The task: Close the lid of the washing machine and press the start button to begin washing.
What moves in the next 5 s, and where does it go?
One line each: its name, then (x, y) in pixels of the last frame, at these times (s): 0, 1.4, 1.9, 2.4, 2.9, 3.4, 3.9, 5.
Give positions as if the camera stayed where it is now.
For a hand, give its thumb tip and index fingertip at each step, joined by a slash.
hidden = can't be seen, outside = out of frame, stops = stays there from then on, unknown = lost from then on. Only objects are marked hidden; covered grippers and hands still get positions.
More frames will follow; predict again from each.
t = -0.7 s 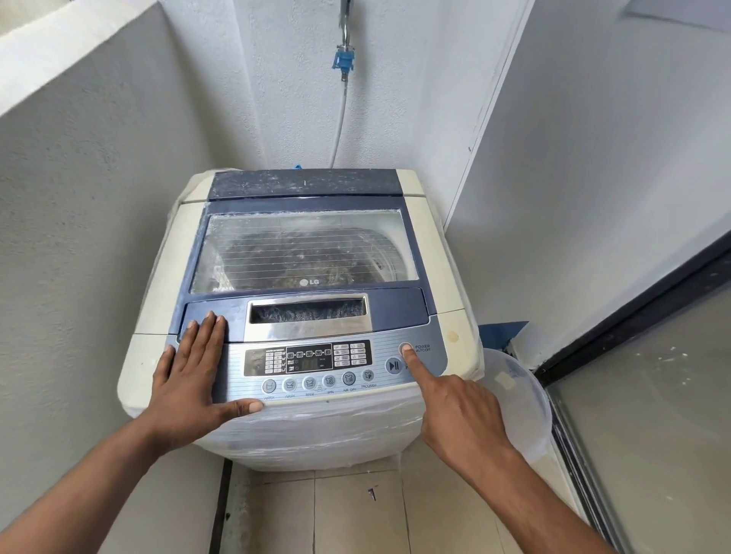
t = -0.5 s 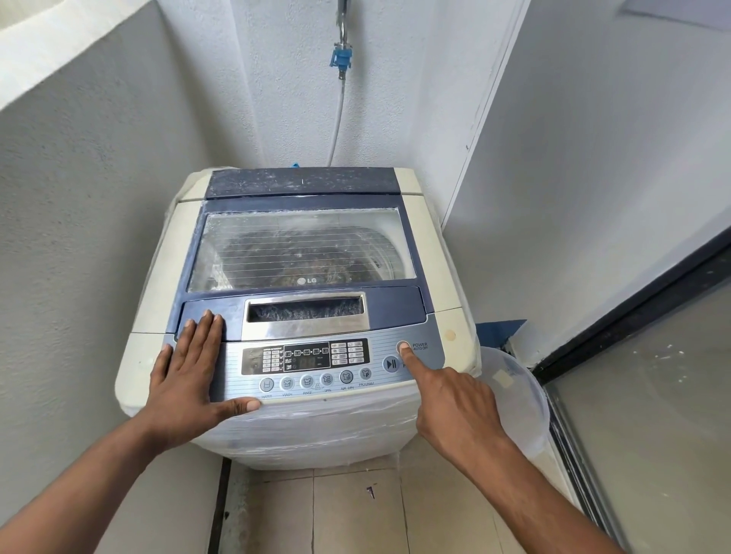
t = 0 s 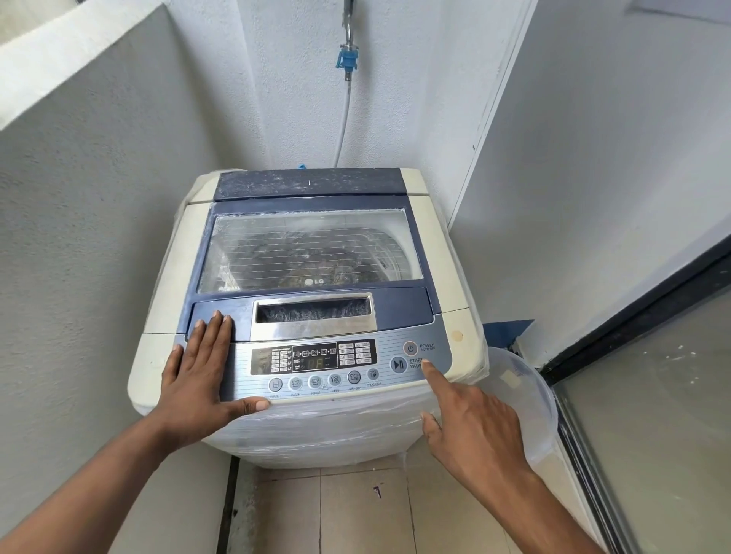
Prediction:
left hand: (266, 399)/(223, 313) (266, 399)/(221, 312) (263, 395)/(219, 313) (264, 394)/(221, 313) (264, 395)/(220, 313) (264, 396)/(219, 312) (285, 398)/(251, 314) (311, 405)/(299, 327)
right hand: (417, 401)/(423, 342) (297, 420)/(302, 354) (264, 435)/(266, 362) (275, 436)/(268, 365) (287, 419)/(275, 363) (263, 439)/(270, 376) (299, 397)/(321, 335) (310, 393)/(329, 328)

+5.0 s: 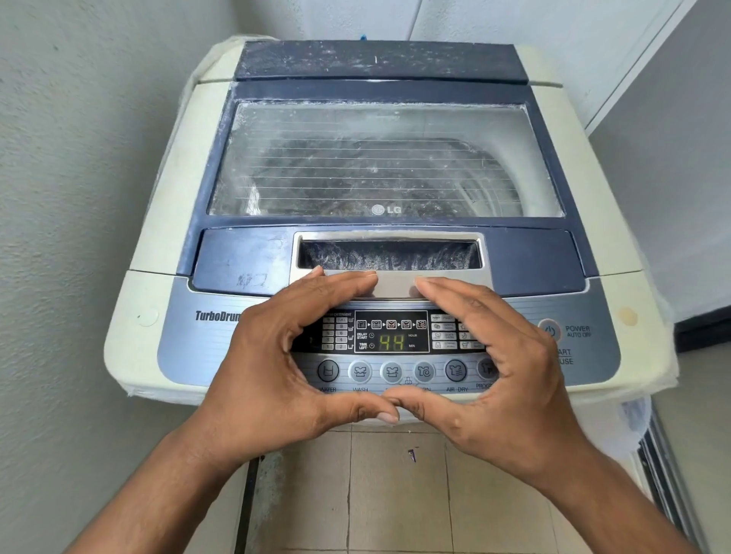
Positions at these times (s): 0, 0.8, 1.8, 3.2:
left hand: (394, 419)/(374, 282) (401, 401)/(369, 268) (314, 400)/(261, 261) (312, 399)/(261, 263)
right hand: (389, 394)/(423, 287) (384, 388)/(412, 288) (595, 460)/(571, 361) (567, 470)/(565, 349)

